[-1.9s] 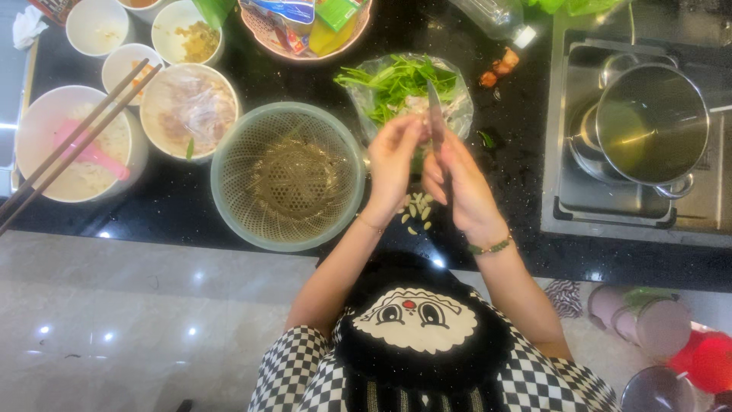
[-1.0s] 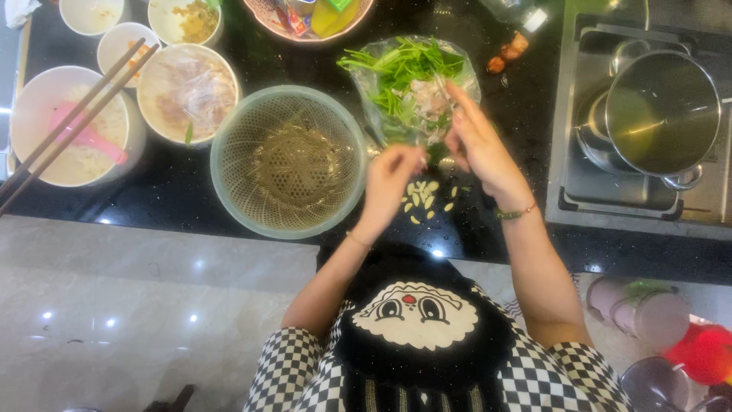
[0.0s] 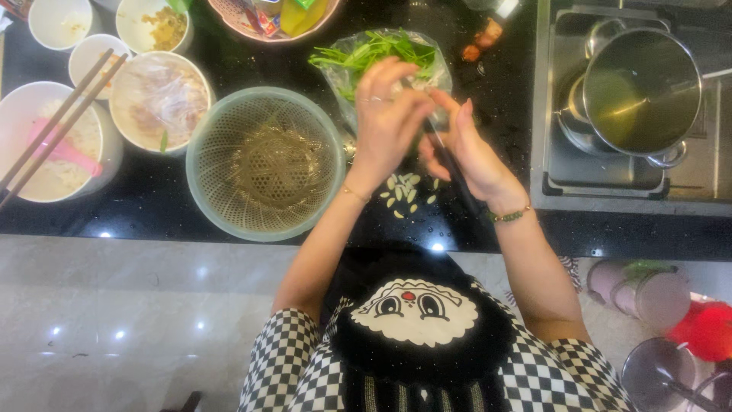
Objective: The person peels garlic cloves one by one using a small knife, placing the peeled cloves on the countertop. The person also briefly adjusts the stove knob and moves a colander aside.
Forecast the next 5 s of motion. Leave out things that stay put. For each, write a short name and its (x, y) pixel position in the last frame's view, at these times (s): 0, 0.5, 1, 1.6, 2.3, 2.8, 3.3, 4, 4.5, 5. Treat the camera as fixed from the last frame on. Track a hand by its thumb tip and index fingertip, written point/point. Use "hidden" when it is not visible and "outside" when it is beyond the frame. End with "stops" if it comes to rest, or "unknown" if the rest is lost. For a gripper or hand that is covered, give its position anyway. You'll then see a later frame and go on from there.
small black-handled knife: (436, 140) (489, 142) (417, 155) (424, 122) (444, 130) (527, 163) (580, 177) (607, 189) (633, 180) (580, 168)
left hand: (429, 108)/(423, 102) (386, 105)/(383, 100) (352, 124)/(353, 103) (366, 114)/(363, 106) (461, 141)/(422, 66) (410, 80)/(382, 67) (545, 180)/(546, 169) (514, 175)/(515, 175) (512, 171)/(511, 174) (510, 174)/(505, 176)
right hand: (473, 101)/(429, 94) (495, 137)/(481, 118) (421, 166)/(420, 144) (431, 140)/(432, 99) (439, 157)/(469, 76) (518, 183)/(543, 130) (584, 196)/(587, 181) (599, 181)/(597, 185) (616, 168)/(615, 173) (575, 166)/(578, 166)

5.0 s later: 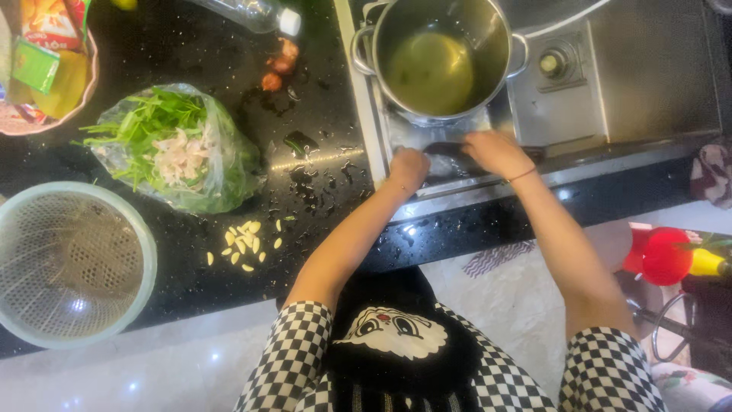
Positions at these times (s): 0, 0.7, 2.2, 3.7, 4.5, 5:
small black-handled knife: (469, 149) (493, 142) (250, 230) hidden hidden (216, 206)
garlic clove: hidden hidden (232, 209) (200, 198) (204, 200) (209, 199)
left hand: (419, 166)/(417, 169) (397, 188)/(396, 180) (227, 216)/(232, 203) (207, 199)/(219, 192) (205, 201)/(214, 185) (198, 200)/(211, 183)
right hand: (463, 149)/(468, 146) (482, 140)/(489, 133) (248, 244)/(243, 208) (219, 246)/(205, 212) (211, 243)/(204, 207) (225, 226)/(221, 196)

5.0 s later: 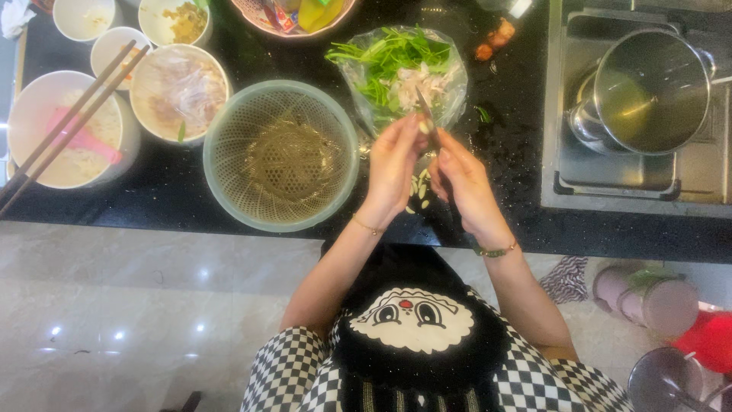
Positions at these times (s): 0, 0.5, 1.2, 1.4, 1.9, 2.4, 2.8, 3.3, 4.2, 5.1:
small black-handled knife: (432, 135) (447, 123) (467, 72) (467, 79) hidden hidden hidden (532, 129) (436, 126) (417, 116)
small shallot: (498, 39) (498, 39) (498, 39) (498, 39) (490, 34) (483, 30) (502, 90) (464, 150) (417, 110) (424, 117)
small shallot with papery skin: (506, 29) (506, 29) (506, 29) (506, 29) (511, 41) (517, 55) (523, 70) (496, 134) (502, 112) (502, 112)
left hand: (411, 125)/(421, 114) (425, 134)/(426, 114) (448, 163)/(448, 150) (452, 159)/(452, 146) (455, 161)/(454, 151) (459, 163)/(456, 153) (493, 133)/(478, 108) (482, 151)/(485, 139) (408, 115)/(416, 107) (418, 131)/(417, 115)
right hand: (443, 154)/(432, 129) (460, 140)/(441, 119) (475, 71)/(446, 76) (454, 84)/(453, 64) (489, 25)/(497, 30) (492, 10)/(502, 18) (519, 83)/(524, 79) (497, 139)/(491, 132) (443, 146)/(451, 93) (427, 140)/(433, 111)

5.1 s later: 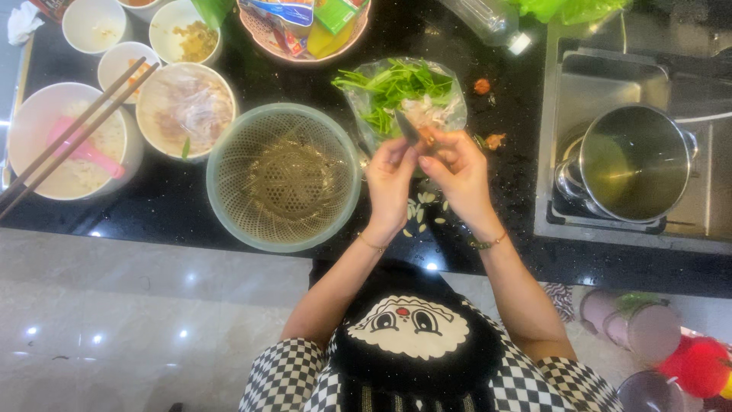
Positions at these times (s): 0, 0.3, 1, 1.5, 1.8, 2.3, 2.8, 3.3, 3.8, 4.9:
small black-handled knife: (414, 137) (419, 129) (423, 128) (433, 124) (431, 124) (438, 122) (434, 135) (439, 132) (441, 138) (433, 131)
small shallot: (421, 138) (427, 143) (423, 139) (420, 131) (414, 132) (411, 126) (415, 125) (419, 128) (418, 128) (408, 128)
left hand: (414, 151)/(414, 136) (416, 152)/(417, 140) (410, 144)/(420, 130) (422, 147)/(408, 115) (419, 144)/(414, 121) (409, 136)/(415, 112) (408, 138)/(412, 119) (409, 136)/(416, 115) (415, 137)/(418, 113) (412, 138)/(406, 107)
right hand: (423, 161)/(430, 134) (423, 153)/(433, 139) (431, 149)/(436, 145) (442, 137)/(437, 135) (444, 136)/(435, 134) (443, 132)/(439, 101) (438, 145)/(424, 116) (446, 143)/(429, 118) (450, 143)/(432, 123) (441, 138)/(429, 119)

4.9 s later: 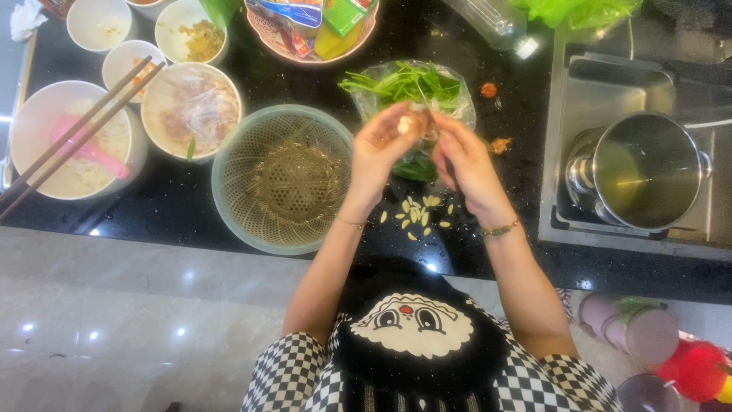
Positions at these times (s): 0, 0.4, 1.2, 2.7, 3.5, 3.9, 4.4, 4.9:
small black-handled knife: (433, 128) (439, 125) (430, 135) (436, 123) (433, 116) (435, 116) (414, 130) (432, 120)
small shallot: (408, 125) (424, 117) (412, 114) (413, 121) (409, 124) (395, 120) (403, 127) (419, 122)
left hand: (413, 136)/(407, 104) (408, 132)/(405, 106) (411, 131)/(407, 102) (412, 134)/(410, 105) (402, 129)/(405, 114) (391, 122)/(389, 110) (402, 130)/(400, 110) (412, 134)/(410, 113)
right hand: (442, 135)/(430, 116) (445, 127)/(435, 107) (434, 145)/(429, 107) (441, 132)/(429, 113) (443, 124)/(440, 92) (441, 126)/(439, 94) (424, 149)/(419, 111) (442, 131)/(424, 116)

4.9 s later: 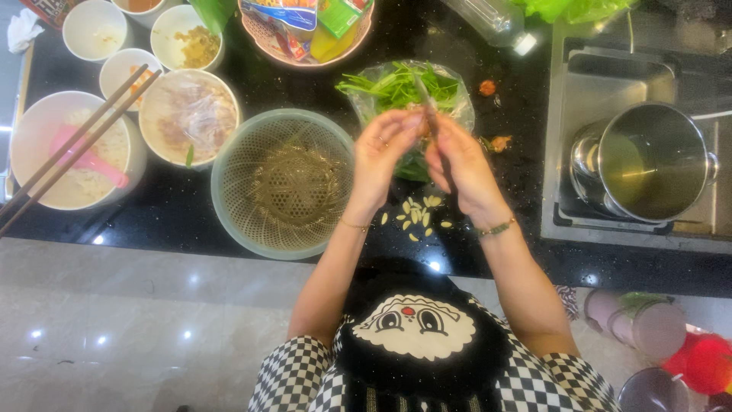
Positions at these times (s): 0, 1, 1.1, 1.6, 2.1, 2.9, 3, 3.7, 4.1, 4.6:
small black-handled knife: (431, 119) (441, 127) (436, 127) (428, 140) (435, 125) (424, 113) (430, 106) (436, 111) (425, 137) (428, 131)
small shallot: (419, 121) (396, 132) (400, 129) (412, 120) (409, 128) (427, 124) (430, 119) (407, 130) stops
left hand: (412, 134)/(409, 113) (382, 114)/(404, 104) (388, 118)/(400, 103) (405, 122)/(412, 106) (385, 110)/(411, 101) (428, 137)/(431, 123) (428, 140)/(426, 118) (395, 118)/(417, 125) (399, 118)/(414, 127) (400, 120)/(413, 131)
right hand: (442, 130)/(424, 115) (449, 132)/(440, 114) (442, 134)/(434, 114) (430, 140)/(421, 111) (443, 135)/(428, 112) (439, 135)/(438, 107) (443, 132)/(443, 103) (448, 129)/(444, 96) (428, 149)/(422, 110) (440, 139)/(424, 117)

